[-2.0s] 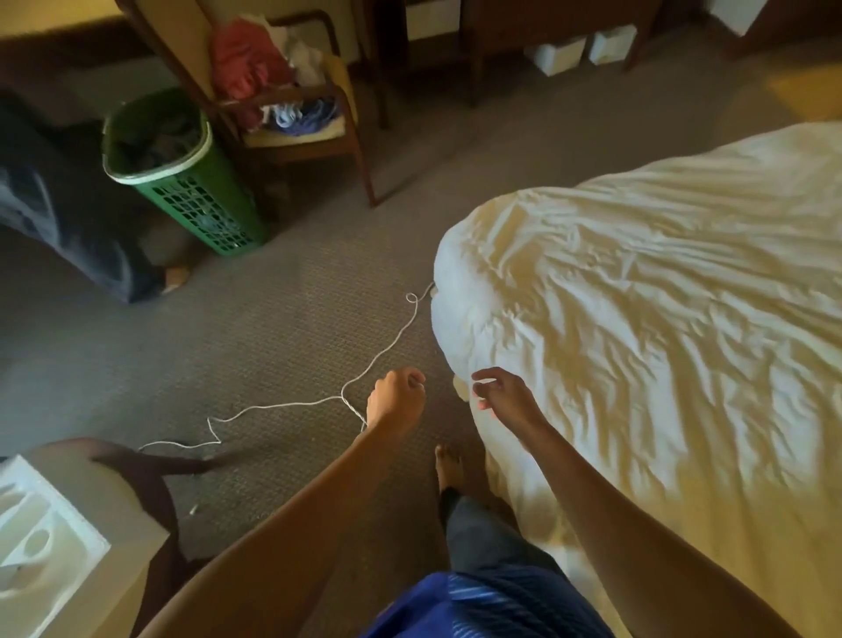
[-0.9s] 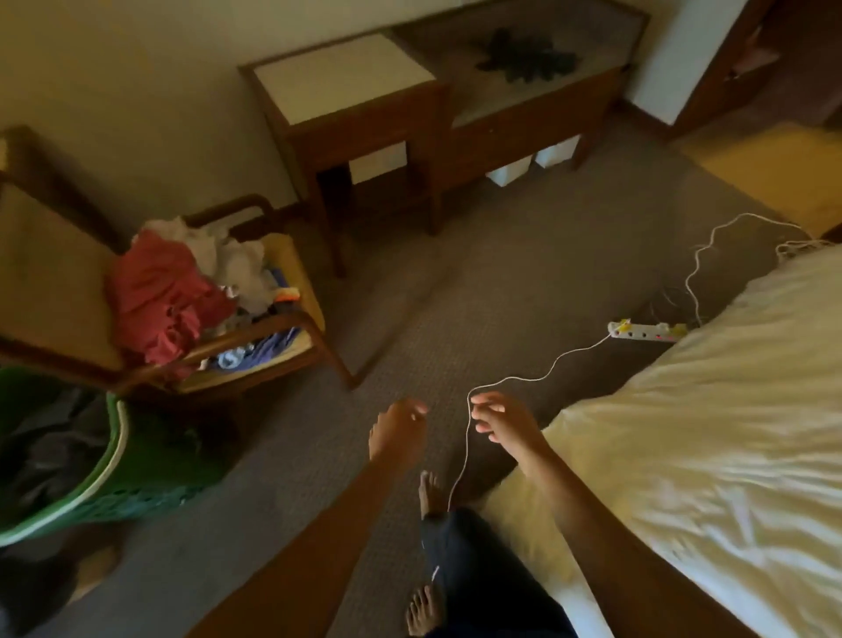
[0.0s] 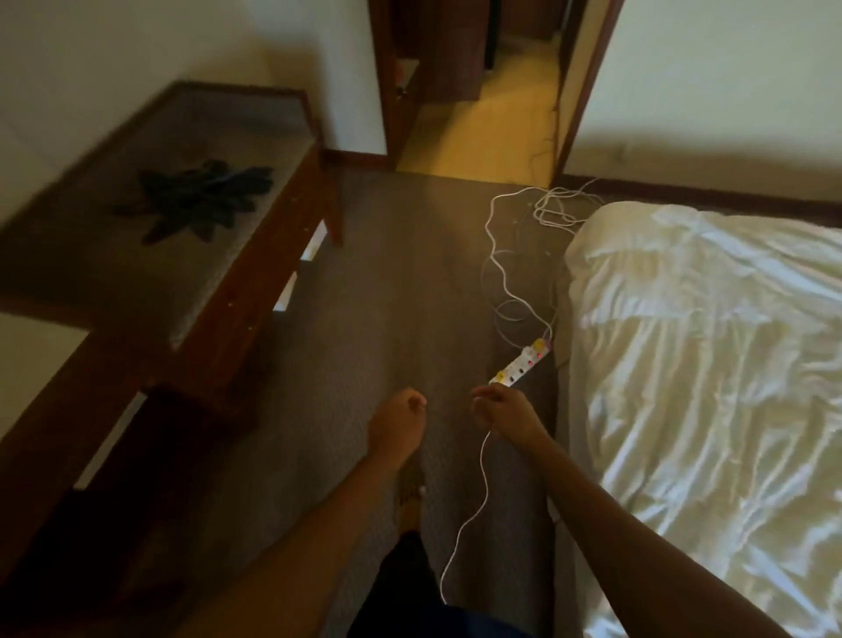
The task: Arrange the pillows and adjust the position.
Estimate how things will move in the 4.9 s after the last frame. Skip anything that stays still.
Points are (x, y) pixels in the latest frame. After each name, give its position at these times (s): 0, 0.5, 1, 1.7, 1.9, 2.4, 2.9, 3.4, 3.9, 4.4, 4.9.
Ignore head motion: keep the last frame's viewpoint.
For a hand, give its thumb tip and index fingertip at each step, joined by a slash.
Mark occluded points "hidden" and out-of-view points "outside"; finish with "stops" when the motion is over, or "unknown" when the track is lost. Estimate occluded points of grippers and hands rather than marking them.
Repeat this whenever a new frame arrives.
white quilted duvet: (724, 395) (724, 395) (724, 395) (724, 395) (724, 395) (724, 395) (724, 395) (724, 395) (724, 395) outside outside
left hand: (415, 403)/(423, 406) (466, 233)/(472, 236) (520, 127)/(525, 130) (644, 40)/(649, 48) (702, 36)/(708, 43) outside outside outside outside outside outside
right hand: (477, 404)/(470, 398) (511, 247)/(508, 243) (555, 140)/(551, 137) (675, 50)/(678, 47) (739, 45)/(742, 44) outside outside outside outside outside outside

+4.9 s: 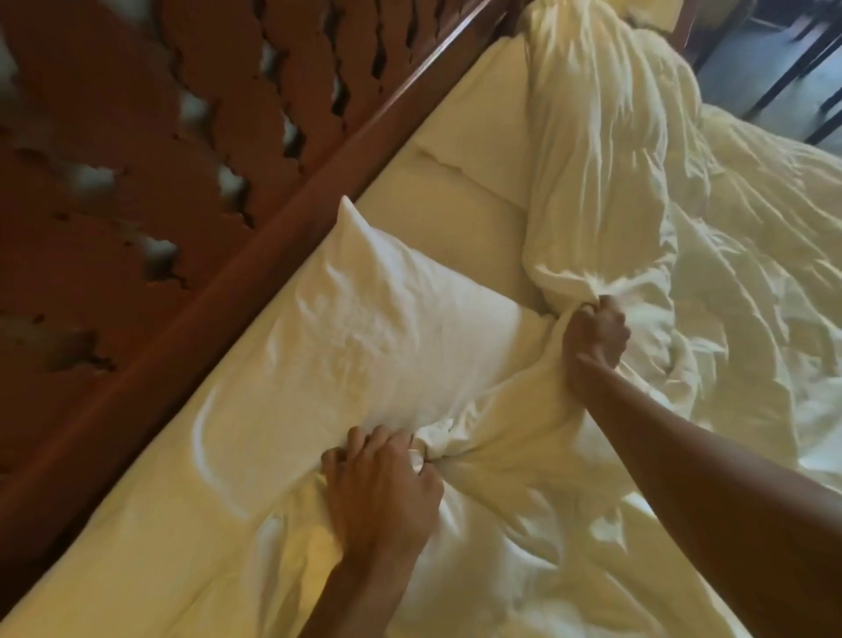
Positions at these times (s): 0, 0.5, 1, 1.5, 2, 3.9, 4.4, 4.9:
white quilted duvet: (671, 355) (641, 322) (593, 416) (501, 526) outside outside outside outside
left hand: (426, 485)/(418, 471) (309, 390)/(279, 419) (227, 549)/(223, 573) outside outside outside outside outside
right hand: (598, 312)/(591, 309) (465, 241)/(490, 221) (325, 410)/(308, 366) (298, 494)/(228, 434) outside outside outside outside

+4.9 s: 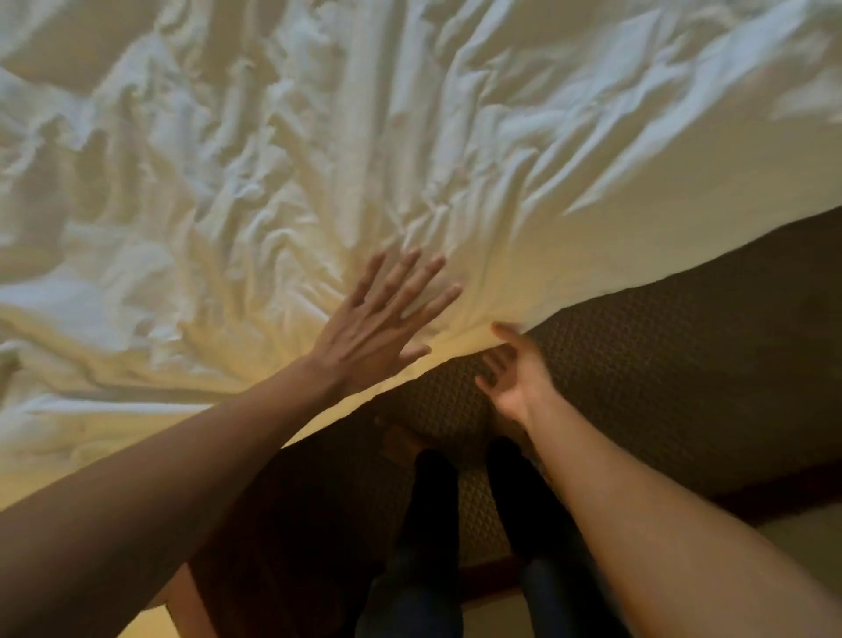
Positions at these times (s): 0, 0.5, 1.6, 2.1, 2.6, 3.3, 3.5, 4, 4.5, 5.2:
white quilted duvet: (355, 171) (439, 125) outside outside outside outside outside outside outside outside
left hand: (427, 342)/(451, 275) (573, 282)/(638, 220) outside outside outside outside outside outside outside outside
right hand: (484, 322)/(485, 322) (621, 297)/(579, 317) (786, 187)/(738, 212) outside outside outside outside outside outside outside

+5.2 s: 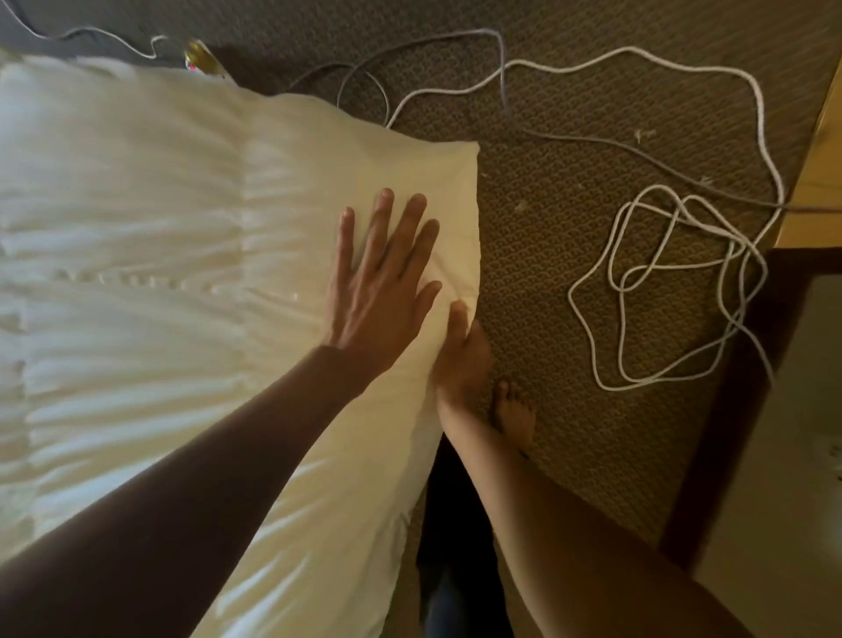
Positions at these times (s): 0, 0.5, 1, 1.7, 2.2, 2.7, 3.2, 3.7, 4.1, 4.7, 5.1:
white quilted duvet: (197, 329) (191, 331) (103, 350) (103, 350) (104, 303) outside outside outside outside outside outside
left hand: (432, 276)/(425, 215) (409, 314)/(413, 256) (379, 261)/(351, 191) (217, 95)/(138, 102) (228, 109)/(154, 111) (74, 64)/outside (49, 54)/outside outside outside outside outside
right hand: (466, 306)/(454, 307) (434, 304)/(414, 322) (461, 277)/(447, 281) (296, 70)/(324, 96) (323, 112)/(371, 135) (152, 58)/(190, 87) (104, 35)/(158, 62) outside/(39, 47) outside outside outside

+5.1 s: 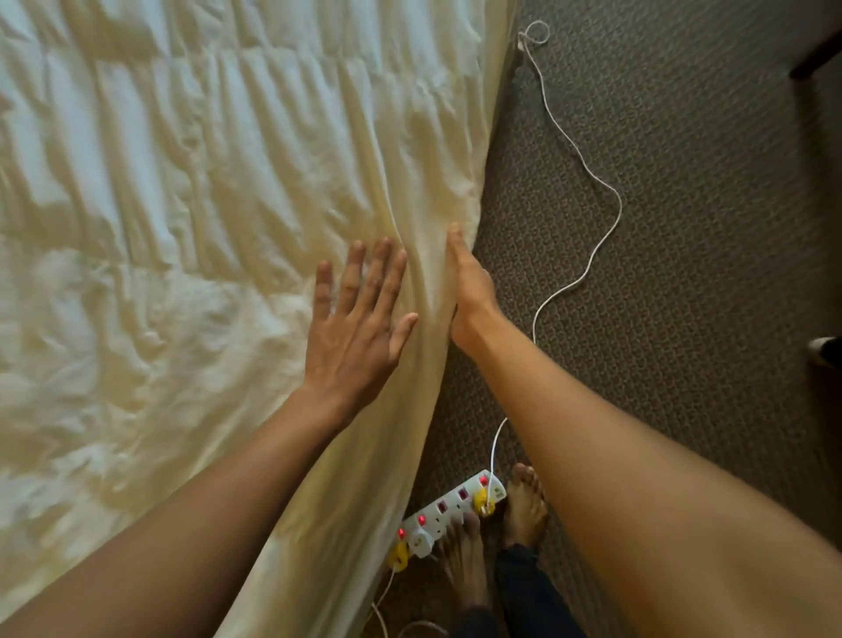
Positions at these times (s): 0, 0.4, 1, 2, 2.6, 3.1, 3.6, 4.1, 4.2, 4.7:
white quilted duvet: (210, 276) (263, 149) outside outside outside outside hidden hidden hidden hidden
left hand: (411, 313)/(394, 251) (454, 218)/(440, 154) (470, 112)/(456, 49) (516, 20)/outside outside outside outside outside outside outside
right hand: (448, 226)/(430, 247) (506, 218)/(488, 262) outside/(489, 54) (551, 32)/(557, 33) outside outside outside outside outside outside

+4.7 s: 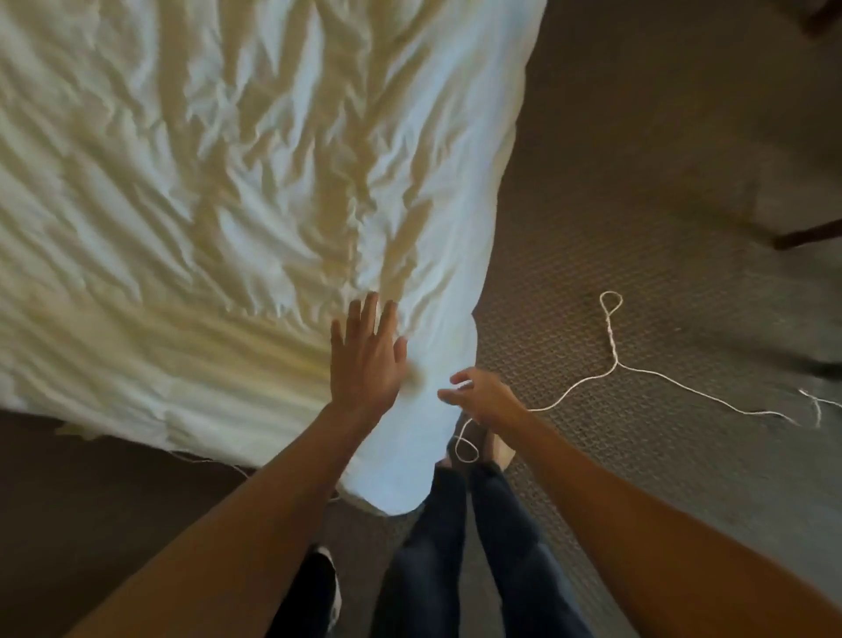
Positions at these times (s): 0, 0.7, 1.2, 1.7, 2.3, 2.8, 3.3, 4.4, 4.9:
white quilted duvet: (250, 210) (250, 210) (348, 174) (359, 49) outside outside outside outside outside
left hand: (399, 339)/(389, 307) (416, 325)/(403, 286) (453, 209)/(437, 166) (480, 79)/(465, 43) (498, 17)/outside outside outside outside outside
right hand: (438, 392)/(451, 384) (422, 386)/(434, 384) (462, 234)/(461, 239) (492, 95)/(488, 125) (501, 49)/(500, 65) outside outside outside outside

